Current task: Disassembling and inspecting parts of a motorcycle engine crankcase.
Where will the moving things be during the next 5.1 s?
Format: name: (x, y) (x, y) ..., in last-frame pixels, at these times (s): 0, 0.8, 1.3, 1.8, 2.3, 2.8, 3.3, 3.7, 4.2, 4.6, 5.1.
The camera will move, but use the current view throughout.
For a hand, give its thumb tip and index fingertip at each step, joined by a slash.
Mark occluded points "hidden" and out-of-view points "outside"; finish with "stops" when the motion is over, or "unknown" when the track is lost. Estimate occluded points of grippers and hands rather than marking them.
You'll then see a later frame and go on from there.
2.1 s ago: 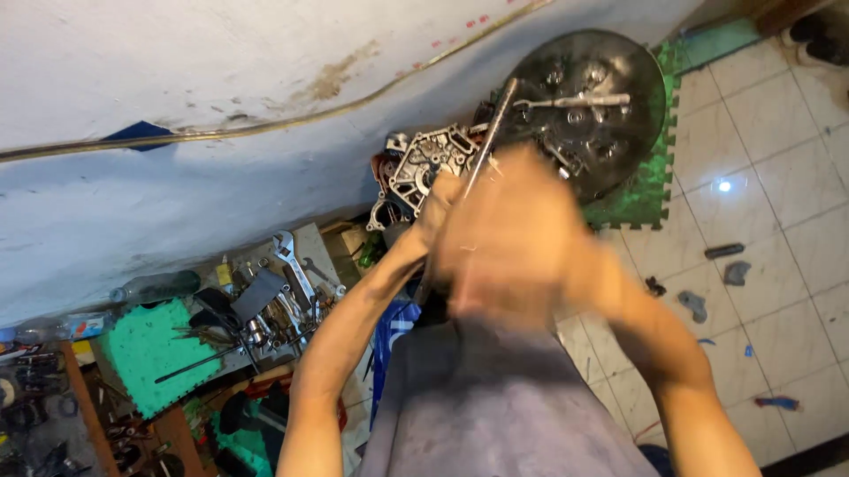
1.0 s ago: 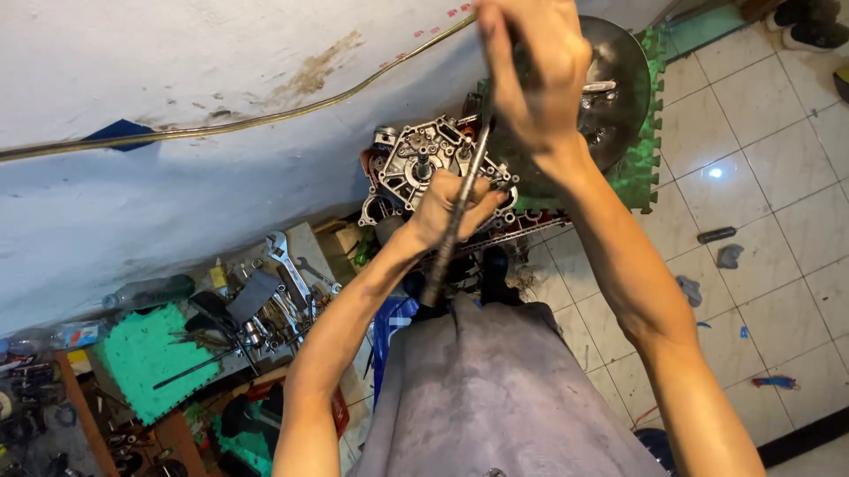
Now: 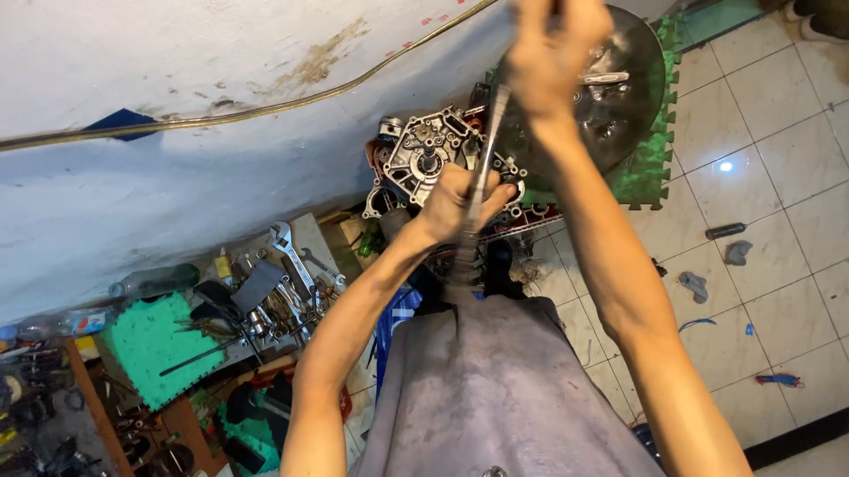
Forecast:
steel T-handle socket wrench: (479, 183) (377, 178) (449, 183) (472, 188) (487, 194) (482, 188) (483, 199) (494, 197) (474, 182) (486, 190) (471, 176)
left hand: (510, 190)/(477, 208) (438, 163)/(408, 198) (490, 185)/(454, 210) (503, 202)/(462, 214) (495, 231)/(462, 210) (481, 217)/(486, 205) (482, 227)/(481, 218) (497, 223)/(483, 224) (475, 217)/(485, 205) (446, 106)/(459, 78) (410, 232)/(393, 232)
right hand: outside/(531, 6) (480, 211)/(476, 204) (513, 180)/(511, 172) (508, 182)/(506, 172) (487, 228)/(485, 193) (472, 221)/(470, 214) (557, 259)/(557, 255) (506, 52)/(513, 76) (469, 323)/(475, 301) (470, 311)/(458, 297) (550, 120)/(554, 104)

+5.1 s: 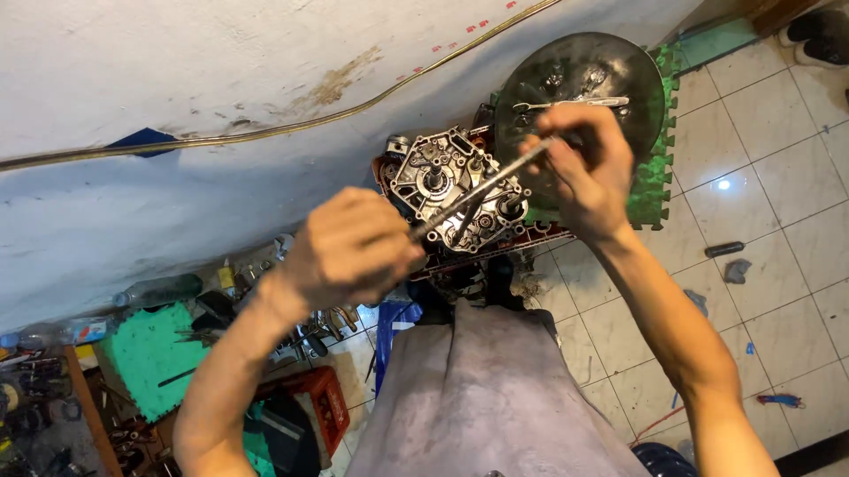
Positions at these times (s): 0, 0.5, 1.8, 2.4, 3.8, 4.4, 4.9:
steel T-handle socket wrench: (478, 195) (477, 185) (472, 203) (468, 217) (456, 192) (466, 224) (482, 192)
left hand: (417, 247)/(400, 246) (457, 294)/(444, 275) (404, 226)/(407, 210) (469, 321)/(446, 293) (458, 310)/(433, 291) (525, 187)/(522, 171) (437, 212)/(444, 182)
right hand: (555, 144)/(560, 128) (503, 200)/(508, 195) (583, 159)/(571, 146) (479, 214)/(459, 199) (502, 158)/(478, 145) (451, 348)/(445, 305) (587, 144)/(548, 153)

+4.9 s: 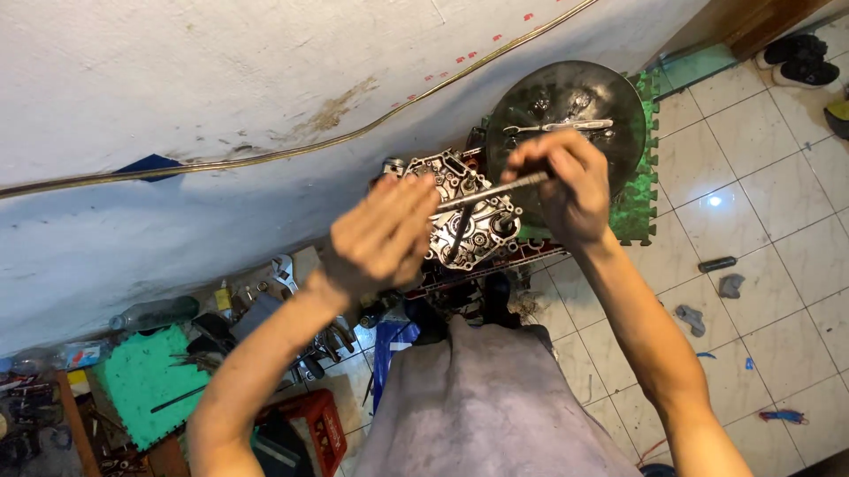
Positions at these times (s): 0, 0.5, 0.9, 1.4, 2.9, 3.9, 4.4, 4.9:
steel T-handle socket wrench: (470, 201) (457, 202) (477, 197) (484, 204) (460, 250) (460, 272) (495, 248) (479, 226)
left hand: (427, 221)/(433, 192) (503, 310)/(505, 301) (532, 287)/(537, 235) (427, 248)/(423, 239) (503, 183)/(509, 146) (526, 236)/(532, 207) (455, 287)/(427, 285) (436, 254)/(456, 221)
right hand: (565, 154)/(530, 164) (458, 144)/(455, 112) (510, 208)/(526, 192) (465, 233)/(456, 221) (464, 255)/(445, 243) (492, 262)/(483, 253) (487, 260)/(465, 246) (462, 251)/(450, 237)

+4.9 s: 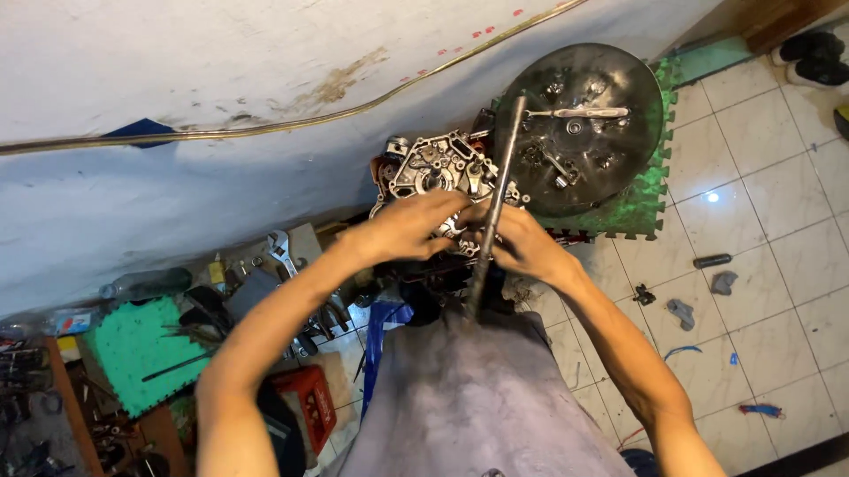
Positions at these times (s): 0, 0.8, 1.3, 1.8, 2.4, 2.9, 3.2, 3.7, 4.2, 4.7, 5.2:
steel T-handle socket wrench: (495, 212) (347, 204) (324, 286) (319, 272) (307, 266) (316, 281) (321, 276) (327, 269) (336, 278) (331, 270) (458, 225)
left hand: (449, 238)/(472, 205) (415, 230)/(420, 223) (408, 258)/(414, 254) (409, 259)/(415, 257) (404, 267)/(408, 264) (407, 271)/(413, 268) (412, 270)/(418, 268) (416, 270)/(421, 267) (421, 276)/(426, 272) (426, 272)/(429, 267) (515, 278)/(509, 264)
right hand: (475, 237)/(465, 221) (465, 245)/(464, 227) (472, 248)/(462, 225) (573, 187)/(569, 175) (477, 245)/(470, 226) (477, 238)/(454, 226) (480, 240)/(454, 224) (480, 243)/(464, 223) (474, 239)/(474, 221) (477, 246)/(476, 233) (510, 287)/(505, 271)

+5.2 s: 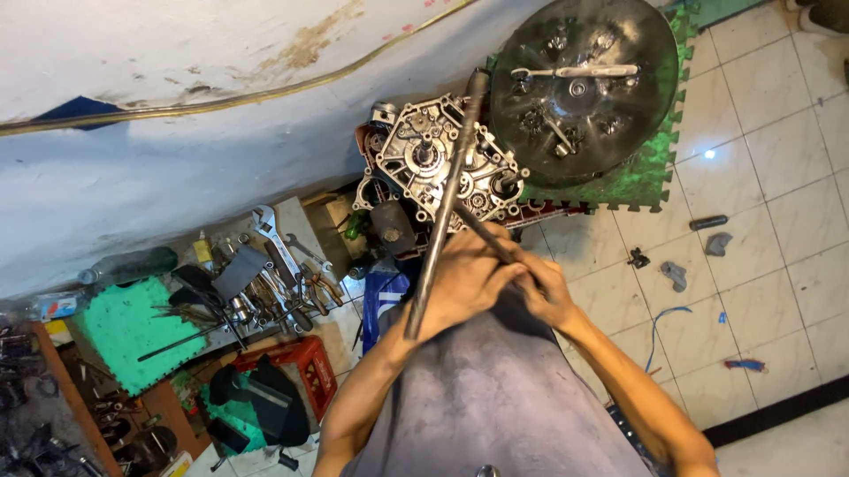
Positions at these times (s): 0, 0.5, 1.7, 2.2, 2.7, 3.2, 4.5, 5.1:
steel T-handle socket wrench: (458, 208) (379, 271) (450, 241) (452, 244) (453, 241) (445, 239) stops
left hand: (518, 269)/(512, 254) (387, 282)/(395, 287) (432, 253)/(435, 257) (432, 263)/(429, 268) (439, 246)/(427, 234) (457, 233)/(453, 202) (454, 205)/(448, 195) (454, 201)/(450, 192)
right hand: (512, 275)/(507, 257) (467, 282)/(465, 271) (518, 249)/(525, 248) (512, 235)/(523, 224) (518, 233)/(524, 216) (479, 218)/(483, 206) (460, 228)/(467, 207) (467, 235)/(451, 215)

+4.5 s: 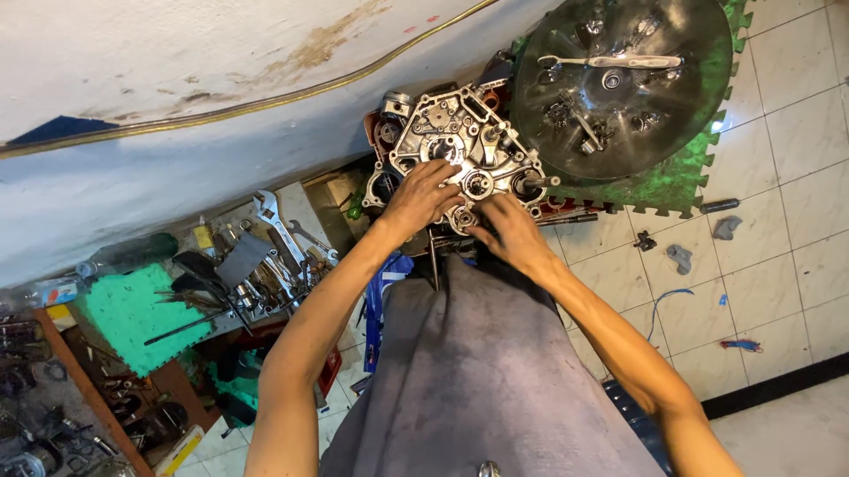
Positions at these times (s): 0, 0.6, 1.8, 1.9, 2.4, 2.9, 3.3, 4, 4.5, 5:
left hand: (462, 202)/(456, 191) (462, 197)/(457, 187) (458, 196)/(452, 187) (458, 195)/(454, 185) (453, 191)/(456, 182) (456, 193)/(458, 179) (455, 196)/(455, 183) (454, 194)/(452, 181) (455, 197)/(453, 184) (452, 195)/(441, 179)
right hand: (469, 229)/(476, 206) (476, 234)/(459, 213) (471, 225)/(479, 209) (468, 224)/(475, 208) (465, 227)/(469, 220) (524, 222)/(533, 229) (543, 214)/(536, 220) (536, 221)/(532, 221) (584, 139)/(574, 115) (664, 135)/(672, 120)

